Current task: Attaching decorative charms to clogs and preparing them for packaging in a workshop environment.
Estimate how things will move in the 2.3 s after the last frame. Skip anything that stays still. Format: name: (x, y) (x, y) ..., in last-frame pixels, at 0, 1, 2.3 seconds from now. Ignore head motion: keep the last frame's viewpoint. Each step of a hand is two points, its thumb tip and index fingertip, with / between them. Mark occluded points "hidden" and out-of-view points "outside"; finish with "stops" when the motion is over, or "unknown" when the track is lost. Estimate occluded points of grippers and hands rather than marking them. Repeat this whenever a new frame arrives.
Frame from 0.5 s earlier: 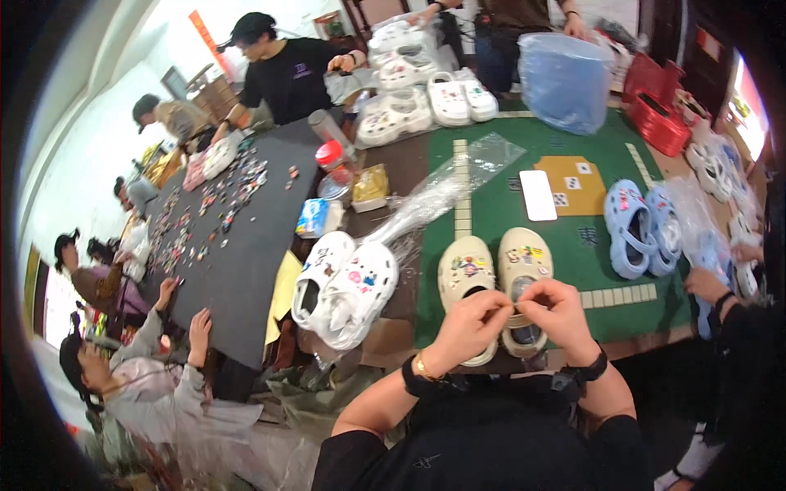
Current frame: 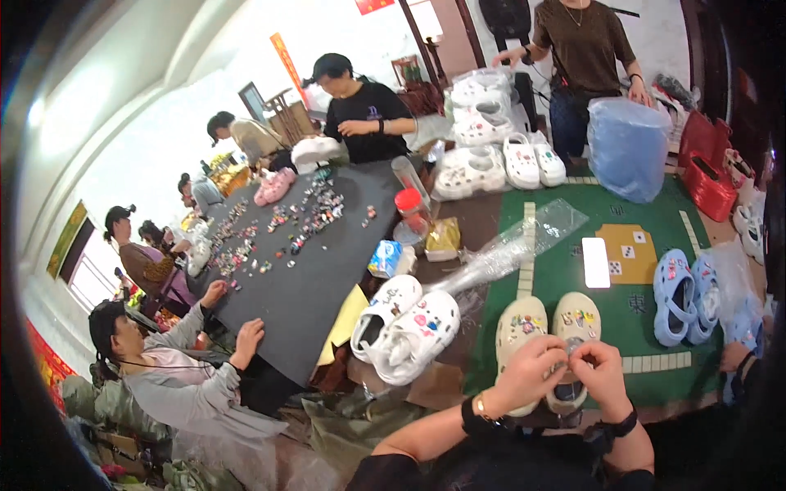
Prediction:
pair of beige clogs with charms: (549, 341) (549, 341) (704, 254)
left hand: (563, 368)/(563, 358) (412, 340)/(404, 319) (381, 335)/(374, 333)
right hand: (574, 361)/(574, 361) (589, 380)/(595, 356) (719, 270)/(717, 260)

